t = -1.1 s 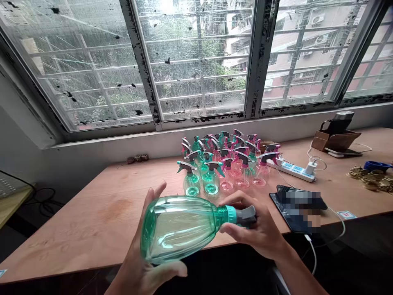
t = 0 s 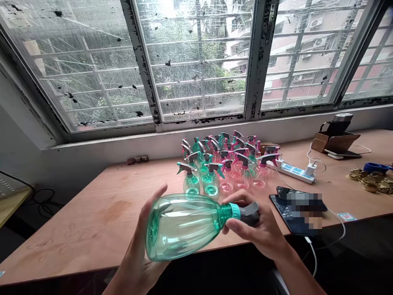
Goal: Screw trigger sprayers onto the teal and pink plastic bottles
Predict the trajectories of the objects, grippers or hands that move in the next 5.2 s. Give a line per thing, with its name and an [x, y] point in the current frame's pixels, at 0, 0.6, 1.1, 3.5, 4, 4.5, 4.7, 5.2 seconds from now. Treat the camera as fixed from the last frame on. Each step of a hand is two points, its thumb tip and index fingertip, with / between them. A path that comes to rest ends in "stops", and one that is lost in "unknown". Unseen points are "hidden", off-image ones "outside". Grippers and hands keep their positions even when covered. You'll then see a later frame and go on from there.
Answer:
translucent teal plastic bottle: [184, 225] [183, 224] [181, 227] hidden [181, 230] [184, 236] [183, 240] [182, 234]
left hand: [176, 241]/[149, 199] [178, 240]/[147, 197] [181, 250]/[147, 193] unknown
right hand: [221, 223]/[223, 209] [222, 225]/[222, 210] [219, 227]/[220, 211] [219, 228]/[221, 210] [219, 227]/[220, 211] [223, 227]/[223, 210] [222, 232]/[224, 214] [218, 231]/[220, 214]

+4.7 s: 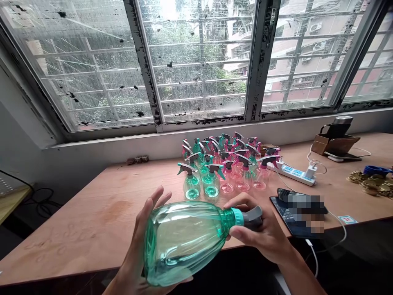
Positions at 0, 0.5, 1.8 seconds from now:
translucent teal plastic bottle: [184, 241] [184, 235] [178, 232]
grey trigger sprayer with teal collar: [249, 217] [245, 217] [240, 221]
left hand: [189, 272]/[147, 201] [185, 256]/[151, 195] [176, 250]/[145, 197]
right hand: [224, 234]/[226, 215] [220, 232]/[222, 215] [217, 240]/[218, 221]

